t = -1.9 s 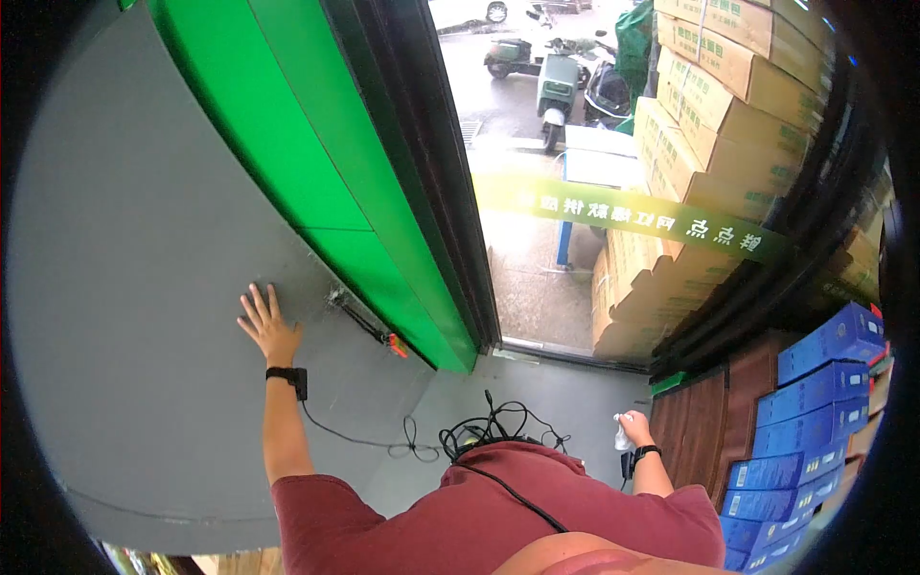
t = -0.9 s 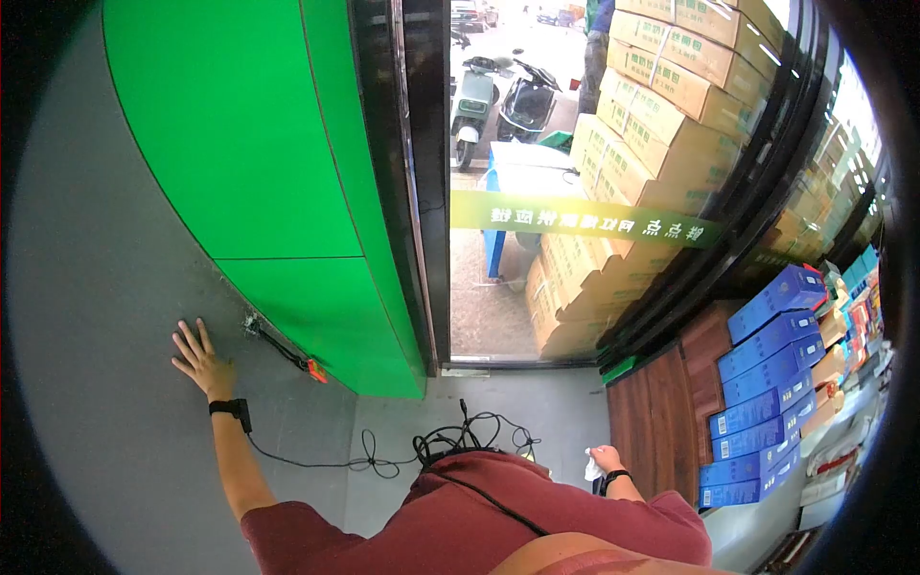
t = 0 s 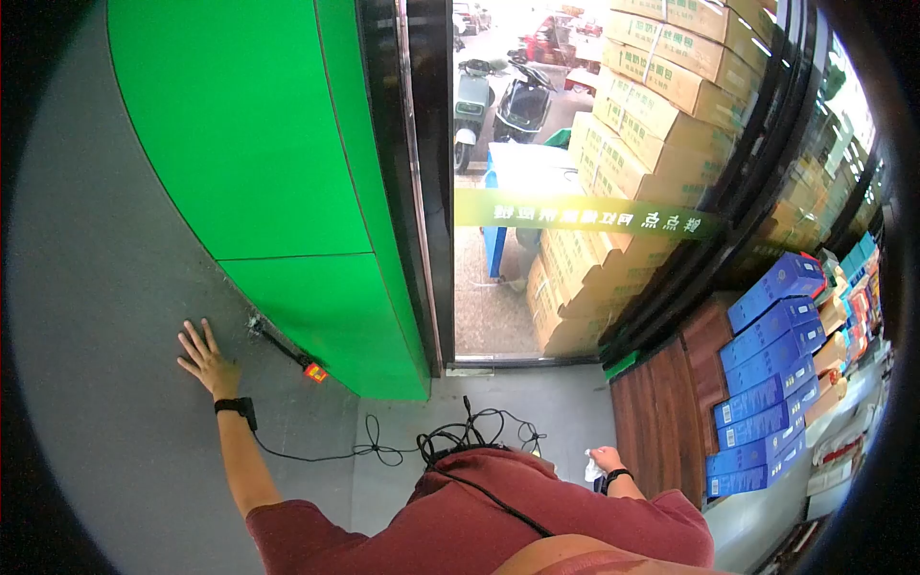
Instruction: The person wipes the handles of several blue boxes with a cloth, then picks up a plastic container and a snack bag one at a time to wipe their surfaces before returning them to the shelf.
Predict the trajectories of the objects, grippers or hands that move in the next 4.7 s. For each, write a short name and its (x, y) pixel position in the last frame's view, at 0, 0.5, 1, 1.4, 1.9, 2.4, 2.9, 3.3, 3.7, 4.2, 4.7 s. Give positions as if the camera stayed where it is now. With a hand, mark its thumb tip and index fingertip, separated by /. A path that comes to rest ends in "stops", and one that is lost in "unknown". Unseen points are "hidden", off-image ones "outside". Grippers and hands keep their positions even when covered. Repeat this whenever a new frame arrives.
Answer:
white cloth: (592, 467) (588, 474) (588, 482) (595, 479) (638, 443) (658, 527) (686, 574) (738, 565) (762, 548) (787, 483) (785, 468)
right hand: (589, 452)/(591, 456) (584, 459)/(587, 463) (585, 467)/(588, 471) (591, 464)/(593, 469) (637, 444)/(639, 436) (662, 537)/(671, 526) outside/(707, 572) (744, 573)/(751, 565) (762, 556)/(765, 552) (790, 488)/(797, 480) (779, 482)/(787, 465)

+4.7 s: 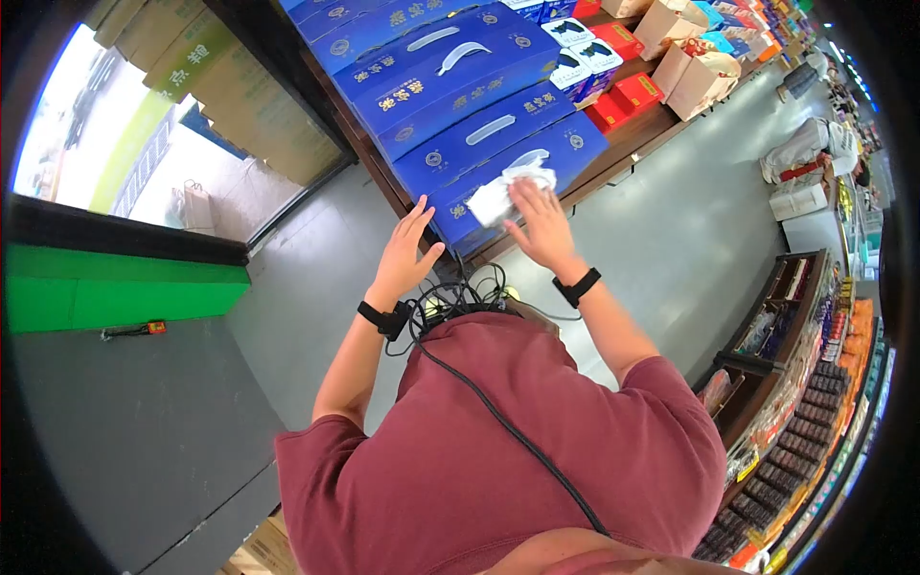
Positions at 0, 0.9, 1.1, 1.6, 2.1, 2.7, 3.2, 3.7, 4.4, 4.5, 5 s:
white cloth: (507, 194) (531, 185) (564, 171) (572, 143) (566, 138) (560, 148) (561, 133) (480, 200) (505, 176) (503, 175) (482, 186)
left hand: (440, 247)/(434, 210) (473, 248)/(428, 203) (474, 249)/(427, 203) (478, 248)/(428, 204) (477, 249)/(425, 207) (480, 255)/(429, 213) (477, 249)/(424, 208) (471, 252)/(424, 209) (480, 257)/(448, 209) stops
right hand: (506, 224)/(513, 188) (530, 212)/(529, 176) (560, 195)/(564, 162) (553, 172)/(563, 138) (544, 171)/(556, 132) (541, 181)/(552, 140) (535, 151)/(546, 121) (471, 255)/(457, 205) (480, 213)/(484, 162) (479, 211)/(485, 159) (469, 227)/(461, 176)

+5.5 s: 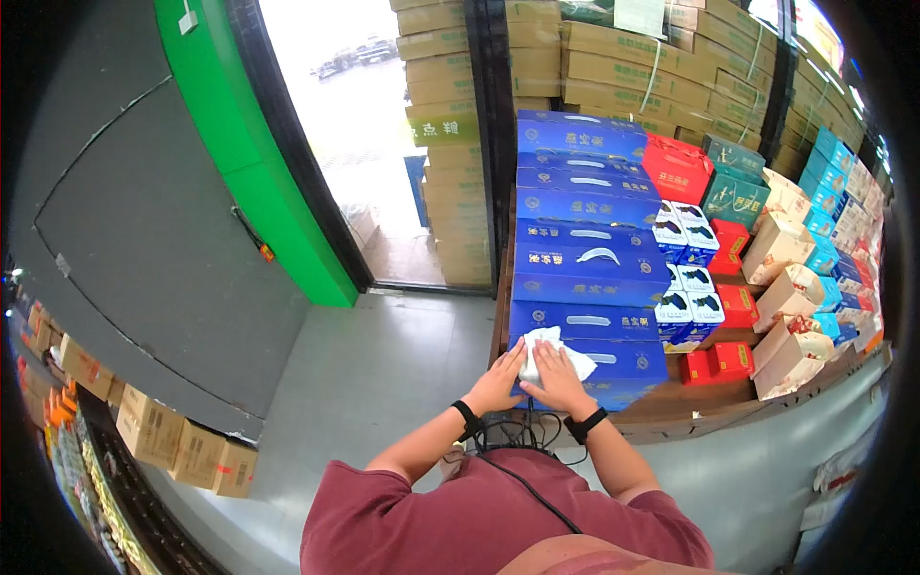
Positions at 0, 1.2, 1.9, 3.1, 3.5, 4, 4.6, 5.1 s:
white cloth: (551, 355) (584, 352) (598, 351) (590, 351) (554, 355) (573, 351) (562, 353) (588, 351)
right hand: (524, 382)/(541, 344) (562, 361)/(590, 336) (573, 360)/(602, 337) (569, 360)/(597, 336) (530, 381)/(552, 345) (546, 370)/(571, 339) (532, 376)/(557, 341) (560, 361)/(593, 339)

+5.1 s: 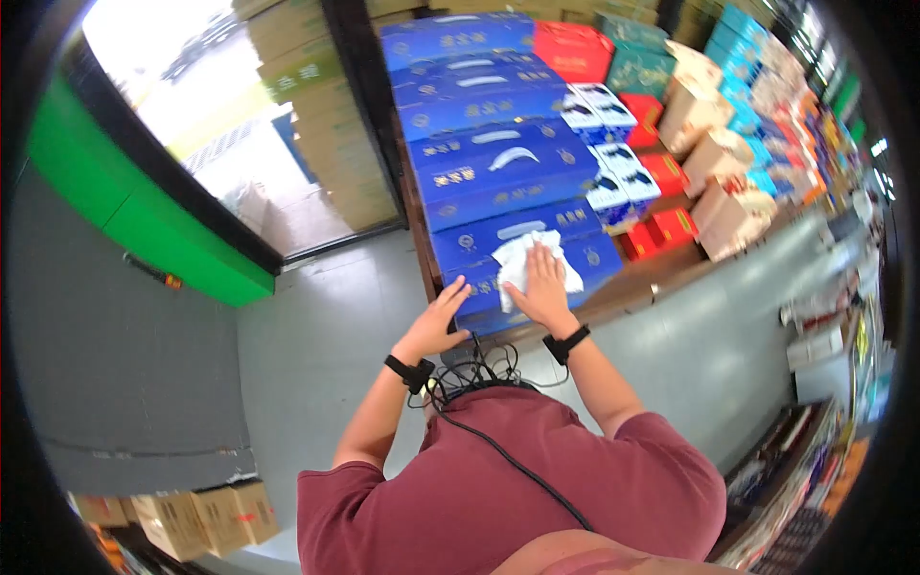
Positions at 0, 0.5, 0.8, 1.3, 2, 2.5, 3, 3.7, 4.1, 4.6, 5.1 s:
white cloth: (533, 263) (547, 266) (514, 285) (523, 291) (643, 523) outside outside outside outside hidden hidden
left hand: (466, 333)/(468, 287) (446, 315)/(464, 294) (447, 305)/(464, 294) (457, 296)/(473, 286) (620, 394)/(635, 365) (686, 425)/(684, 422) (723, 462)/(720, 461) (740, 487)/(738, 486) (763, 499)/(761, 499) (774, 512)/(773, 512) (775, 510)/(774, 510)
right hand: (507, 284)/(534, 249) (525, 280)/(555, 254) (480, 307)/(507, 273) (510, 312)/(514, 293) (639, 532)/(636, 529) outside outside outside outside unknown

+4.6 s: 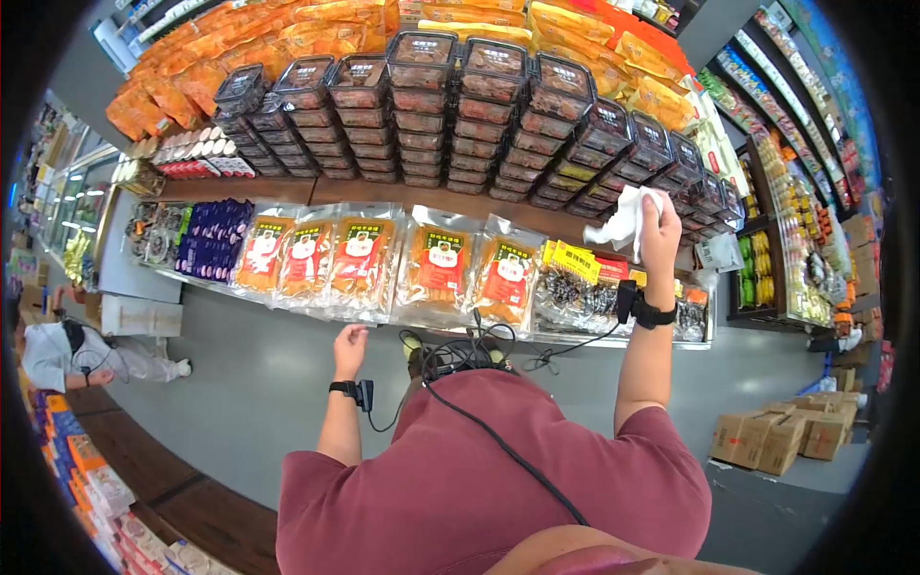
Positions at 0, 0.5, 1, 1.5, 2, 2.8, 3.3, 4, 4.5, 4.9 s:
white cloth: (625, 218) (592, 134) (592, 141) (529, 194) (412, 294) (368, 273) (372, 274) (347, 298) (373, 311) (405, 305)
clear plastic container of dark dried fruit: (562, 85) (560, 84) (573, 79) (434, 189) (364, 250) (347, 260) (347, 260) (349, 257) (362, 272) (373, 269)
left hand: (363, 329)/(363, 327) (357, 329)/(358, 327) (331, 324)/(331, 320) (313, 277)/(312, 264) (341, 278)/(335, 231) (357, 309)/(321, 256) (358, 312)/(315, 253) (345, 306)/(309, 248) (364, 314)/(333, 255) (364, 303)/(336, 254)
right hand: (644, 197)/(640, 193) (588, 78)/(592, 103) (604, 86)/(604, 106) (473, 171)/(480, 160) (396, 234)/(400, 213) (378, 294)/(370, 277) (383, 268)/(377, 258) (353, 324)/(346, 312) (380, 286)/(369, 275) (414, 306)/(415, 293)

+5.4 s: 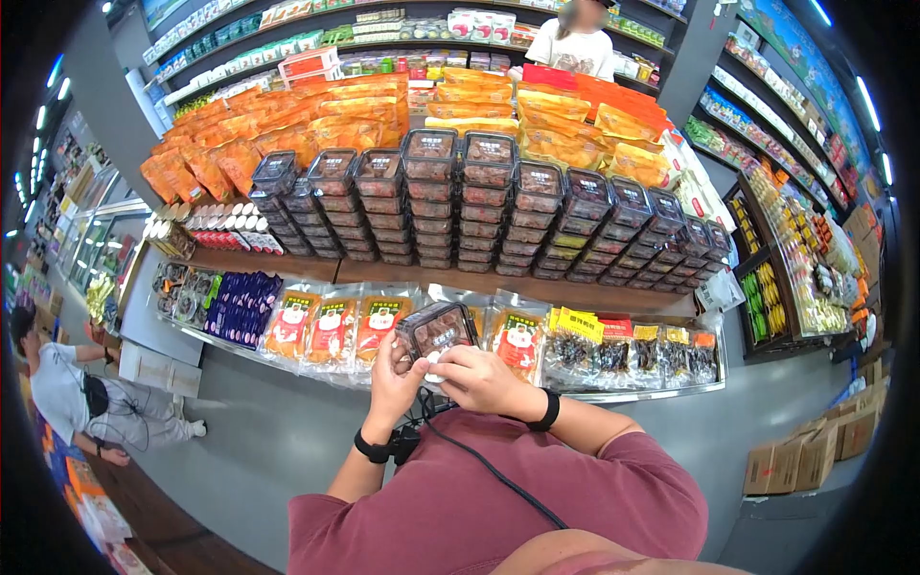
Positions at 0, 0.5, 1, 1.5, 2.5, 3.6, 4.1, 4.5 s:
white cloth: (437, 365) (487, 383) (499, 379) (498, 393) (468, 372) (480, 363) (439, 377) (429, 366)
clear plastic container of dark dried fruit: (437, 336) (454, 361) (475, 345) (487, 346) (448, 338) (458, 339) (450, 331) (422, 340)
left hand: (425, 360)/(399, 329) (460, 384)/(427, 347) (467, 363)/(432, 333) (472, 363)/(449, 335) (442, 353)/(417, 326) (447, 354)/(425, 323) (428, 342)/(418, 319) (415, 348)/(406, 326)
right hand: (441, 382)/(437, 370) (486, 360)/(479, 351) (511, 380)/(507, 370) (498, 382)/(493, 372) (479, 370)/(475, 360) (489, 346)/(492, 334) (442, 370)/(437, 355) (428, 344)/(423, 330)

